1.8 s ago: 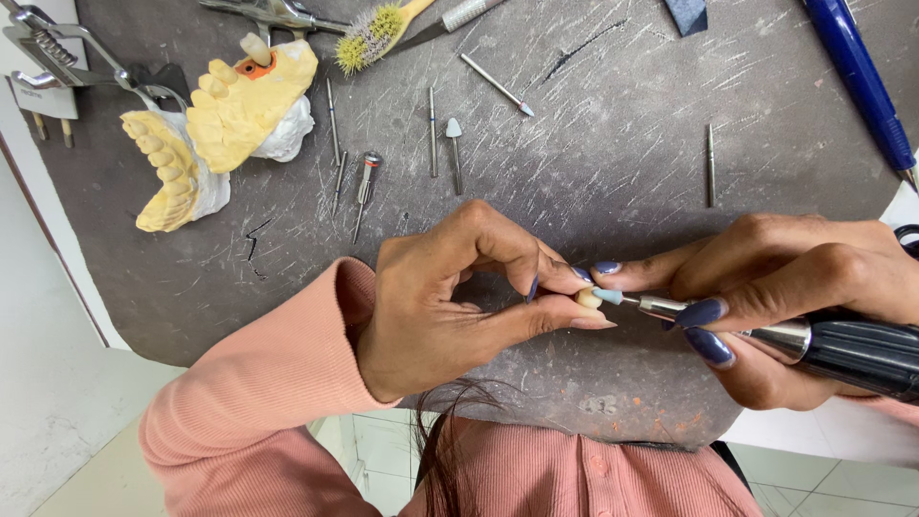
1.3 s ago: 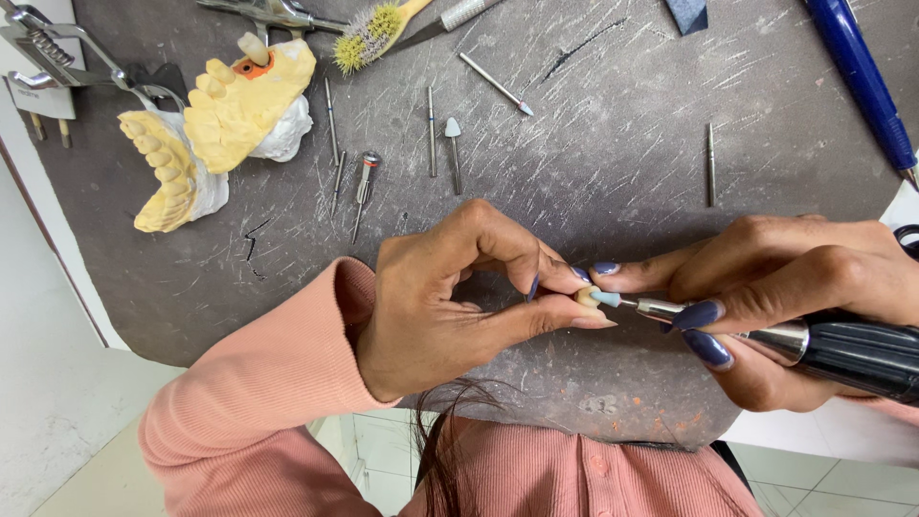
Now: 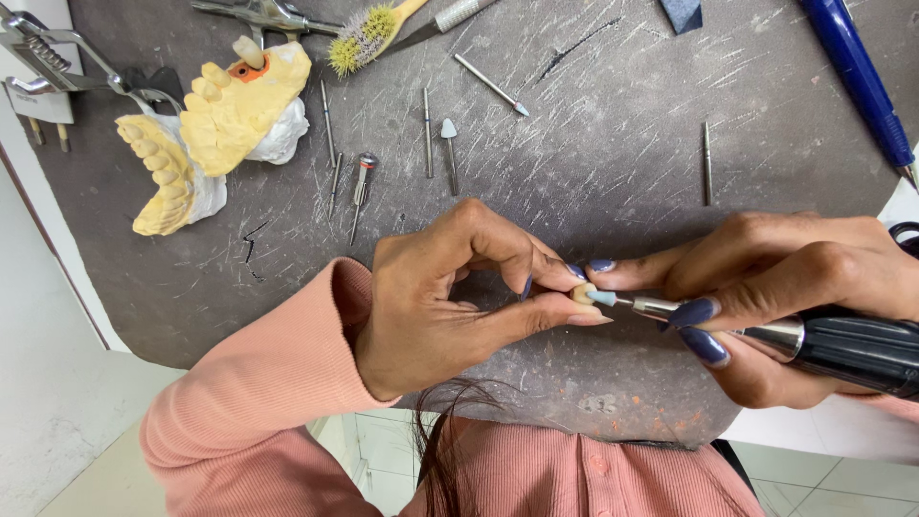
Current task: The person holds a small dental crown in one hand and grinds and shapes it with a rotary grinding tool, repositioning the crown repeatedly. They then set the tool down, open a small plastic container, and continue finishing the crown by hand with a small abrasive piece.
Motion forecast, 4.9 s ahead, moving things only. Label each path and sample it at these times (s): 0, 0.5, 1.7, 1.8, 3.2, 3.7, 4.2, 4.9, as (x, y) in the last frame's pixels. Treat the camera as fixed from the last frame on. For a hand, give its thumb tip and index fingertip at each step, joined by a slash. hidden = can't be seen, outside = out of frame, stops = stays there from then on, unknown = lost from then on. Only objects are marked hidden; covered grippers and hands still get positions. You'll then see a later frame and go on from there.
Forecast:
left hand: (574, 306)/(516, 276) (573, 308)/(515, 277) (568, 309)/(509, 280) (570, 309)/(510, 284) (573, 317)/(517, 287) (575, 319)/(514, 293) stops
right hand: (686, 313)/(707, 288) (686, 321)/(704, 288) (685, 303)/(707, 288) (688, 316)/(684, 306) (682, 321)/(709, 295) (683, 326)/(676, 316) (679, 326)/(703, 301) (688, 330)/(714, 309)

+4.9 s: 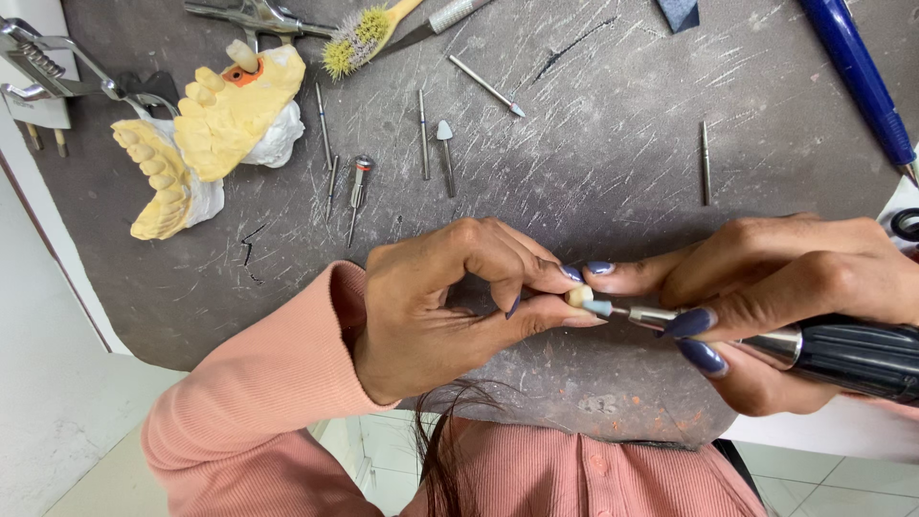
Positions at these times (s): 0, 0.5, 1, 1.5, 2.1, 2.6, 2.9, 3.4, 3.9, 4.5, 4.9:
black and silver rotary grinding tool: (801, 346) (808, 347) (804, 351) (806, 353) (805, 348) (800, 349) (802, 347) (825, 339) (814, 344) (808, 345) (816, 348)
right hand: (688, 330)/(713, 309) (675, 321)/(694, 304) (673, 328)/(675, 317) (690, 349)/(706, 313) (675, 329)/(697, 304) (675, 330)/(698, 303) (682, 322)/(706, 299) (703, 332)/(706, 312) (689, 314)/(706, 296) (683, 325)/(700, 290) (678, 323)/(675, 321)

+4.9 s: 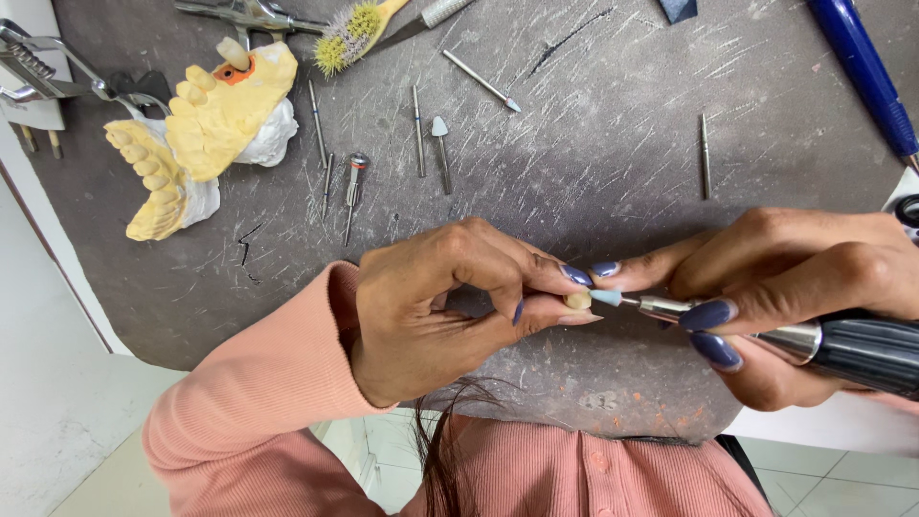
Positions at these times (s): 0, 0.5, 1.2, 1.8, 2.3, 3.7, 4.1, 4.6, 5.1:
small ivory dental crown: (577, 300) (574, 297) (575, 296) hidden hidden hidden (557, 226) (558, 232) hidden
black and silver rotary grinding tool: (820, 342) (806, 345) (813, 341) (840, 309) (730, 101) (717, 119) stops
left hand: (566, 311)/(505, 298) (566, 313)/(507, 296) (561, 321)/(498, 299) (546, 223)/(545, 203) (537, 203)/(547, 182) (547, 242)/(538, 167) (348, 106)/outside (357, 29)/outside outside
right hand: (680, 318)/(677, 316) (683, 331)/(703, 293) (675, 318)/(707, 302) (780, 284)/(780, 292) (673, 218)/(771, 54) (587, 254)/(592, 226) (579, 214)/(572, 201) (568, 219)/(572, 207) (581, 185)/(577, 175)

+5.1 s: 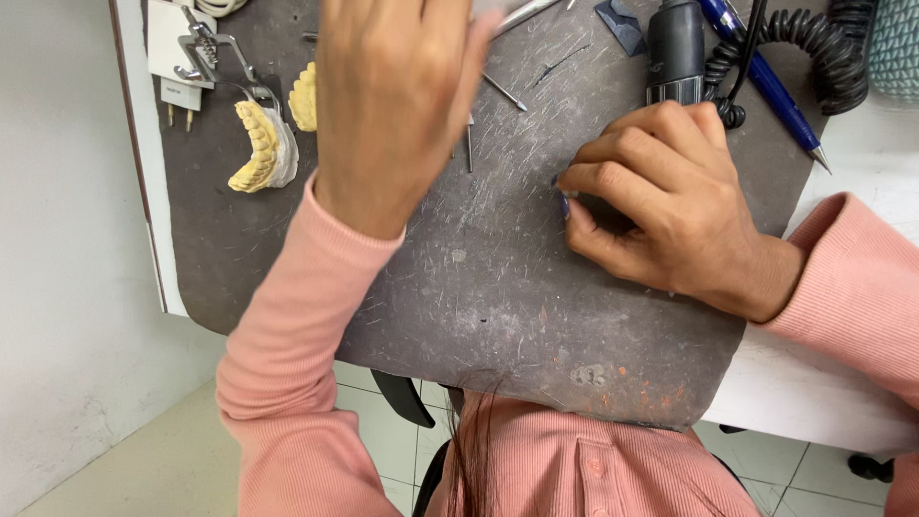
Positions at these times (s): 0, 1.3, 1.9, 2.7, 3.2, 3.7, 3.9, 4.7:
small translucent plastic container: (485, 7) (549, 169) (612, 136) (587, 185) (596, 141) (577, 147) (574, 154) (557, 206)
left hand: (482, 31)/(456, 14) (534, 206)/(545, 130) (484, 158)/(423, 101) (546, 196)/(559, 171) (522, 153)/(529, 144) (568, 196)/(558, 97) (565, 199)/(558, 113) (532, 181)/(551, 169)
right hand: (578, 198)/(573, 183) (571, 207)/(586, 163) (625, 172)/(692, 122) (612, 209)/(641, 159) (616, 181)/(651, 112) (601, 191)/(647, 108) (600, 194)/(624, 100) (570, 226)/(568, 171)

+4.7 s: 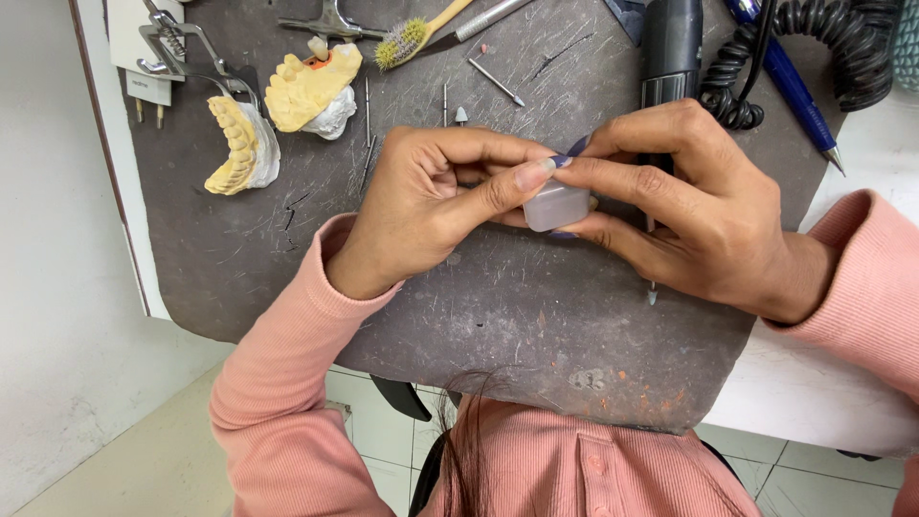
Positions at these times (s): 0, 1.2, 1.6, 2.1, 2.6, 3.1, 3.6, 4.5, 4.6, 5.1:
small translucent plastic container: (556, 203) (564, 172) (567, 161) (591, 166) (602, 167) (606, 165) (598, 131) (568, 118) stops
tiny metal piece: hidden hidden hidden hidden hidden hidden (598, 146) (596, 134) stops
left hand: (530, 177)/(549, 163) (553, 181)/(549, 138) (544, 184)/(536, 122) (579, 203)/(576, 133) (585, 202)/(588, 144) (591, 206)/(586, 147) (543, 146)/(554, 98) (517, 128)/(532, 84) (516, 126)/(533, 85) (516, 133)/(540, 92)
right hand: (568, 222)/(568, 167) (566, 214)/(584, 140) (586, 174)/(590, 118) (605, 191)/(602, 120) (619, 194)/(609, 125) (628, 176)/(638, 86) (640, 155)/(643, 88) (605, 165)/(591, 132) (611, 168)/(595, 131) (622, 155)/(622, 109)

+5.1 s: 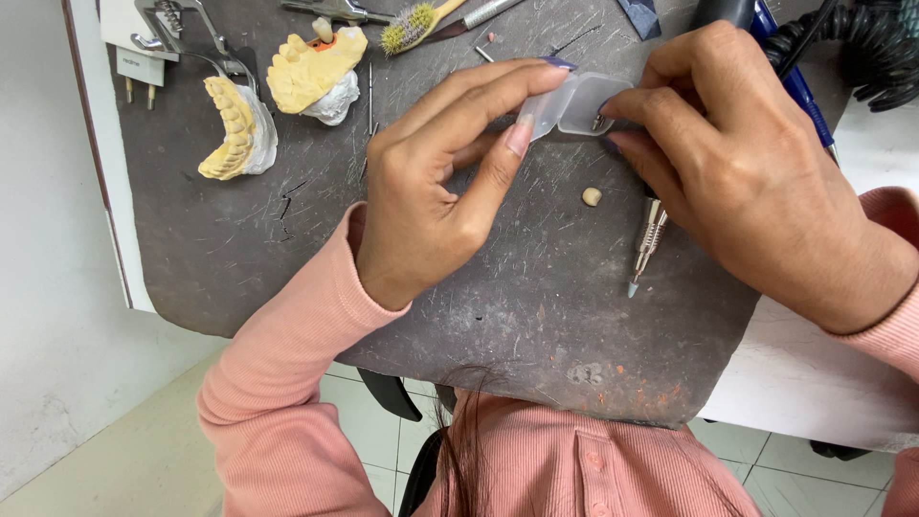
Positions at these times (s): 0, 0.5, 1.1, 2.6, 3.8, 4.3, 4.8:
small translucent plastic container: (569, 106) (579, 111) (566, 118) (524, 73) stops
tiny metal piece: (597, 122) (594, 153) (589, 187) hidden (556, 163) (559, 165) (568, 180)
left hand: (521, 126)/(547, 84) (534, 136)/(561, 100) (522, 128)/(552, 92) (575, 209)/(586, 166) (529, 147)/(547, 197) (537, 138)/(557, 188) (550, 149)/(560, 209)
right hand: (624, 151)/(626, 105) (615, 152)/(624, 117) (612, 197)/(606, 159) (619, 197)/(594, 185) (616, 173)/(581, 147) (656, 123)/(622, 114) (617, 161)/(610, 137)

